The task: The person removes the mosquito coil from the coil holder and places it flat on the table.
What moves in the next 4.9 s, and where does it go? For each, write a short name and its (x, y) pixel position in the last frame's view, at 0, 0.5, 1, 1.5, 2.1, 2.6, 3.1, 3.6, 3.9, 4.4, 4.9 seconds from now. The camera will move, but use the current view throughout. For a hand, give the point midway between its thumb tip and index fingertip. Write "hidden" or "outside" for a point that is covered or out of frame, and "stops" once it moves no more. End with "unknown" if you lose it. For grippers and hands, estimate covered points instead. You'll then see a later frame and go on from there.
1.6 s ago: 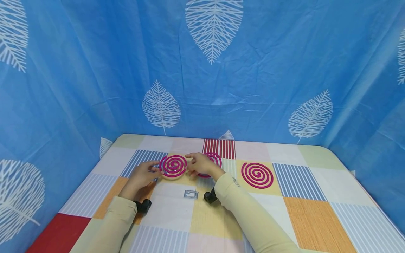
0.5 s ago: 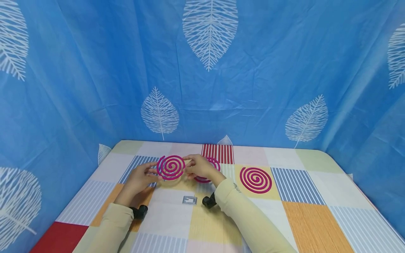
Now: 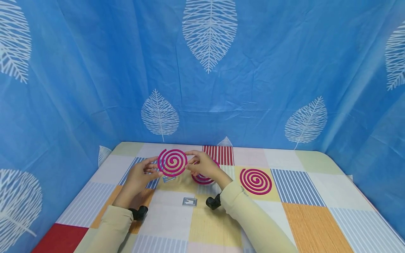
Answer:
pink spiral mosquito coil: (172, 162) (175, 160) (178, 159) (183, 160) (188, 161) (193, 163) (198, 165) (204, 166) (208, 167) (214, 167) (220, 167)
left hand: (160, 166) (162, 162) (165, 161) (170, 162) (175, 163) (179, 164) (185, 166) (191, 167) (195, 168) (201, 167) (207, 167)
right hand: (185, 161) (188, 158) (192, 157) (198, 159) (204, 161) (208, 162) (213, 165) (220, 166) (224, 167) (230, 167) (236, 167)

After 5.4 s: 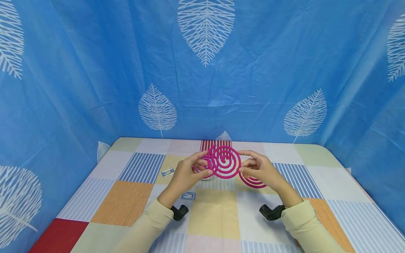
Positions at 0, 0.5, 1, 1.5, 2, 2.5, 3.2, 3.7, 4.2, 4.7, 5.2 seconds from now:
pink spiral mosquito coil: (225, 162) (230, 163) (238, 164) (244, 163) (252, 163) (260, 164) (268, 165) (274, 166) (279, 166) (283, 167) (285, 168)
left hand: (212, 162) (218, 163) (225, 163) (232, 163) (240, 163) (247, 164) (256, 165) (262, 165) (267, 165) (271, 166) (273, 168)
right hand: (241, 162) (247, 163) (255, 163) (261, 163) (270, 163) (276, 165) (284, 167) (291, 167) (296, 168) (300, 169) (301, 171)

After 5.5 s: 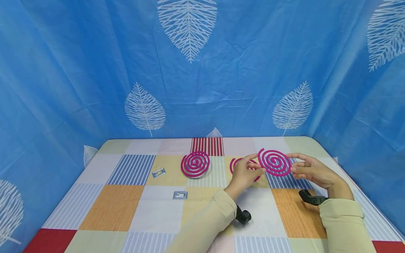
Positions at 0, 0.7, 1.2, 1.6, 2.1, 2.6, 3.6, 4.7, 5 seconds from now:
pink spiral mosquito coil: (275, 162) (281, 164) (281, 166) (282, 168) (282, 170) (282, 171) stops
left hand: (264, 163) (270, 164) (271, 167) (272, 171) (272, 174) (272, 174) (272, 169) (270, 165) (267, 164)
right hand: (291, 164) (297, 166) (298, 168) (298, 169) (294, 171) (297, 174) (295, 169) (293, 156) (292, 154)

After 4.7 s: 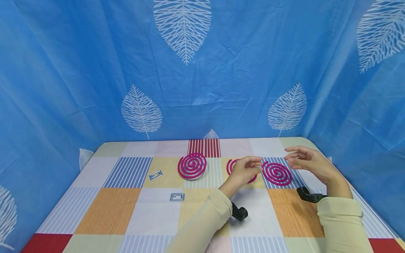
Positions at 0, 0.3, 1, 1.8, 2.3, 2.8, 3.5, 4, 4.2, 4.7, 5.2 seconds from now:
left hand: (265, 166) (263, 164) (258, 159) (250, 158) (245, 156) (238, 157) (227, 158) (221, 158) (218, 158) (210, 158) (198, 156)
right hand: (287, 156) (287, 154) (280, 152) (271, 154) (266, 156) (262, 157) (252, 161) (243, 164) (240, 164) (234, 164) (228, 164)

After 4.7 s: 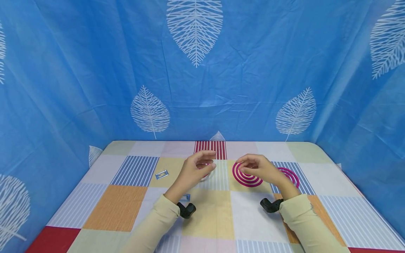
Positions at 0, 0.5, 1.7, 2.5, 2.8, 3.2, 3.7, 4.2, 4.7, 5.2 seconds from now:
left hand: (217, 159) (205, 157) (187, 155) (185, 158) (185, 160) (186, 162) (185, 162) (185, 163) (184, 164) (186, 166)
right hand: (241, 167) (235, 167) (223, 163) (218, 161) (216, 161) (215, 161) (212, 161) (211, 163) stops

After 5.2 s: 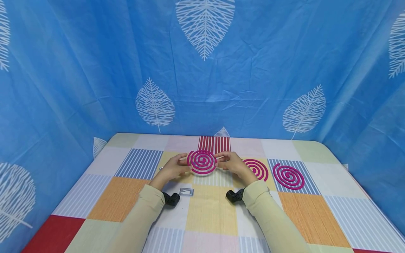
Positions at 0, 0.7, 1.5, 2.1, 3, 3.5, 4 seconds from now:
pink spiral mosquito coil: (202, 162) (202, 162) (202, 161) (203, 158) (203, 151) (206, 149) (210, 148)
left hand: (190, 162) (191, 163) (191, 162) (191, 159) (191, 150) (192, 149) (197, 149)
right hand: (216, 162) (216, 161) (216, 160) (216, 158) (218, 151) (221, 149) (226, 148)

